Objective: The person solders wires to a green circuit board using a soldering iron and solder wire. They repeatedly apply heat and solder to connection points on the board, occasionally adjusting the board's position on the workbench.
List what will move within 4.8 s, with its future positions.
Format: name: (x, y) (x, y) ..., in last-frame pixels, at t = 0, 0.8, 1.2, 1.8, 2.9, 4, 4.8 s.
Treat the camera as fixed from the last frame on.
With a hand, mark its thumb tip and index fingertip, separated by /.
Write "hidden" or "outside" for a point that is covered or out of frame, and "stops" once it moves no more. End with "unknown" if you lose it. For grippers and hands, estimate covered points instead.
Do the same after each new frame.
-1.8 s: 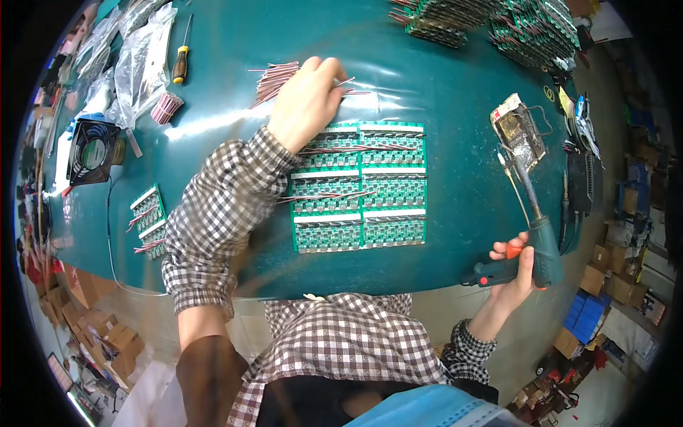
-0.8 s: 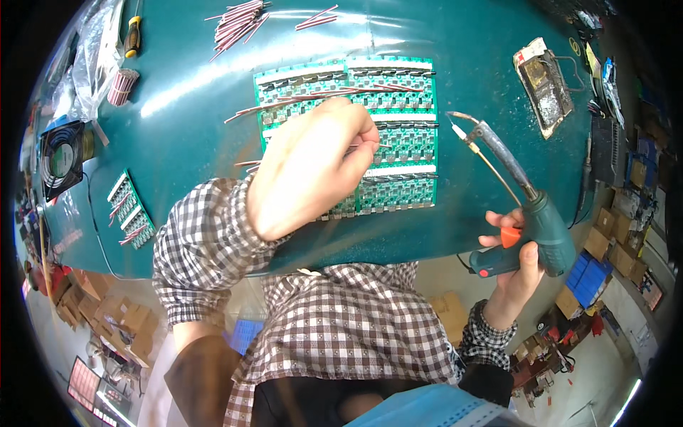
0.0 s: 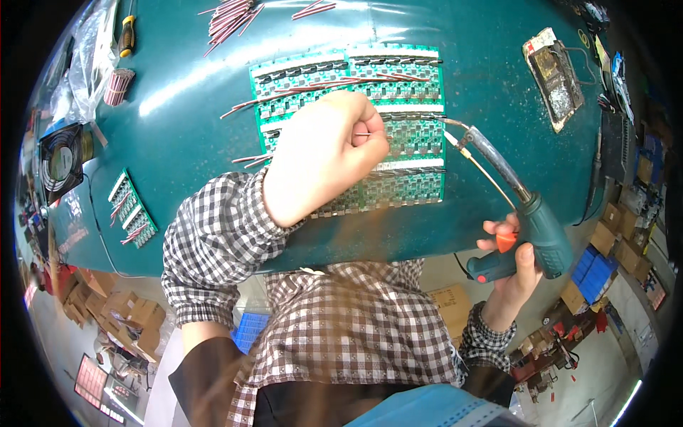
green soldering gun with orange trigger: (534, 213) (517, 218) (508, 217) (498, 216) stops
short red and white wire: (364, 135) (373, 136) (374, 137) (374, 136) hidden (376, 136) (378, 137)
right hand: (524, 248)/(514, 210) (510, 250)/(500, 220) (493, 252)/(490, 228) (473, 252)/(481, 235) (468, 251)/(481, 229) (481, 253)/(484, 227) (478, 254)/(480, 231)

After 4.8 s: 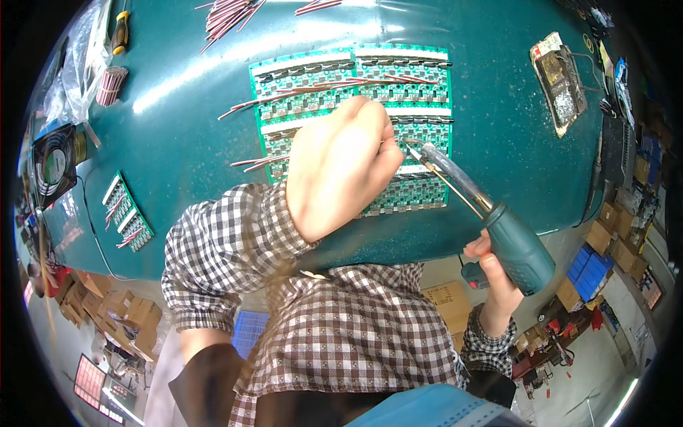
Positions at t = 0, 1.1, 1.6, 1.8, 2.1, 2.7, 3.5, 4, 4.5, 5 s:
right hand: (481, 259)/(482, 235) (472, 259)/(484, 237) (470, 260)/(488, 230) (480, 256)/(486, 229) (479, 256)/(485, 228) (464, 264)/(499, 223) stops

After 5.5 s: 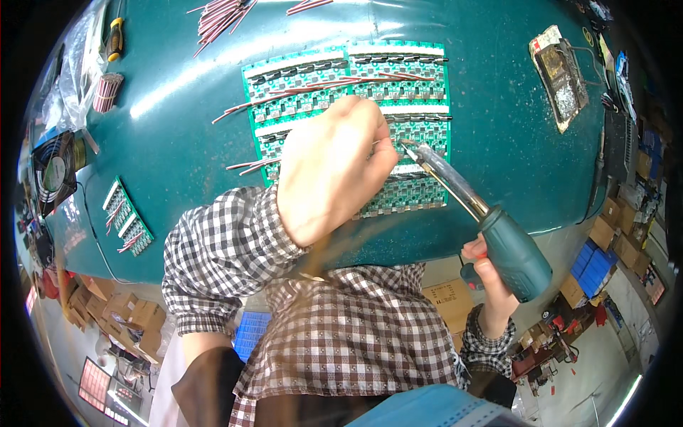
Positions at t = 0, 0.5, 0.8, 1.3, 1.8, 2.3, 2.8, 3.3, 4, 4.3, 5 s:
green soldering gun with orange trigger: (497, 224) (501, 225) (610, 267) (617, 245) (521, 231) (499, 231) (494, 230) stops
short red and white wire: (378, 142) (377, 141) (352, 148) hidden hidden hidden hidden hidden hidden hidden hidden
left hand: (376, 140)/(372, 138) (375, 139)/(371, 138) (355, 150)/(348, 142) (368, 133)/(364, 128) (369, 136)/(367, 133) stops
right hand: (463, 265)/(497, 223) (472, 262)/(491, 231) (591, 294)/(594, 256) (595, 235)/(596, 218) (504, 264)/(503, 231) (470, 269)/(481, 238) (472, 262)/(477, 230) (468, 260)/(478, 229) (458, 268)/(491, 228) (455, 268)/(486, 231) (456, 266)/(488, 232)

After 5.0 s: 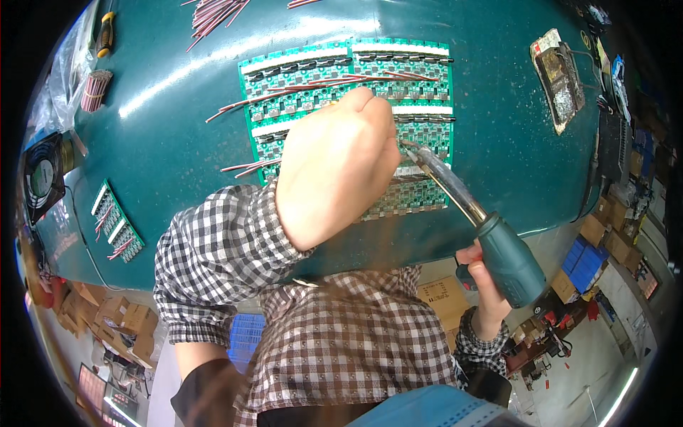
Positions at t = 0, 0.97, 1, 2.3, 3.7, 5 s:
green soldering gun with orange trigger: (494, 231) (532, 231) (533, 234) (600, 235) (482, 247) (484, 252)
left hand: (378, 137)/(376, 134) (436, 185)/(436, 152) (444, 184)/(443, 153) (352, 142)/(352, 127) (376, 142)/(379, 140) unknown
right hand: (460, 266)/(490, 232) (535, 257)/(506, 237) (534, 259)/(505, 239) (580, 228)/(580, 214) (446, 274)/(464, 253) (446, 279)/(468, 259)

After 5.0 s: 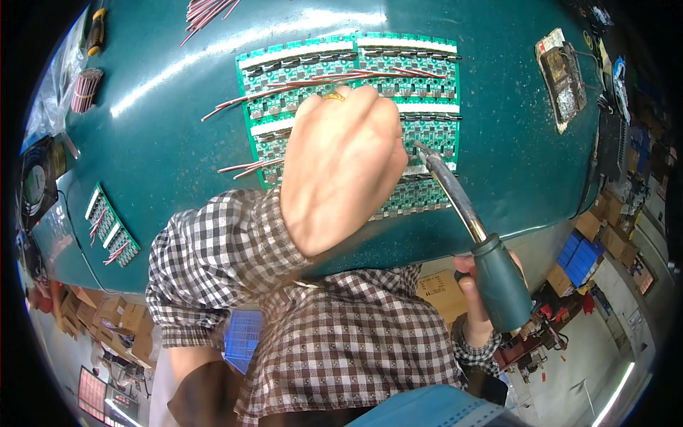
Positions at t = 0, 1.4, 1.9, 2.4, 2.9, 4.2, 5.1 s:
green soldering gun with orange trigger: (488, 251) (513, 214) (519, 212) (519, 201) (525, 211) (516, 215) (517, 217)
right hand: (450, 278)/(471, 258) (516, 237)/(493, 219) (522, 235)/(497, 218) (526, 222)/(495, 208) (522, 236)/(500, 215) (513, 242)/(495, 221) (511, 244)/(496, 223)

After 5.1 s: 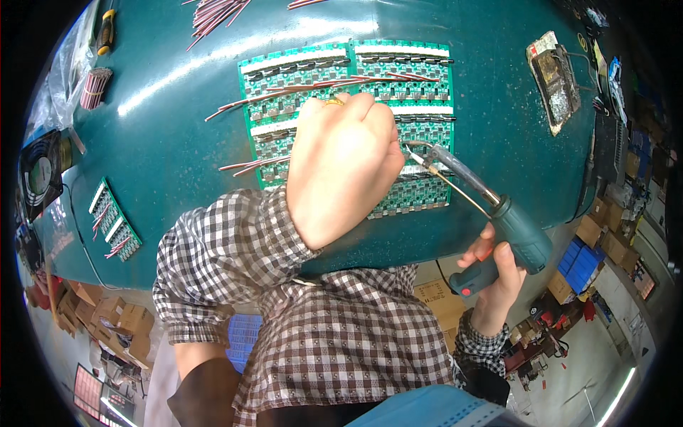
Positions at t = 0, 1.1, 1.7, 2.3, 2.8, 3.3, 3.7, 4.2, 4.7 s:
green soldering gun with orange trigger: (508, 218) (505, 223) (503, 224) (508, 218) (507, 217) (506, 227) (509, 207) (521, 208) (526, 235)
left hand: (379, 141)/(381, 140) (381, 142)/(383, 140) (381, 142)/(382, 139) (380, 141)/(382, 139) (379, 142)/(383, 139) (378, 141)/(379, 139) (378, 140)/(372, 142) (371, 150)/(375, 134) (478, 198)/(477, 171)
right hand: (502, 243)/(488, 224) (492, 252)/(486, 231) (489, 255)/(486, 233) (500, 245)/(487, 228) (494, 245)/(487, 228) (489, 258)/(486, 235) (510, 219)/(488, 210) (524, 221)/(500, 207) (529, 261)/(500, 237)

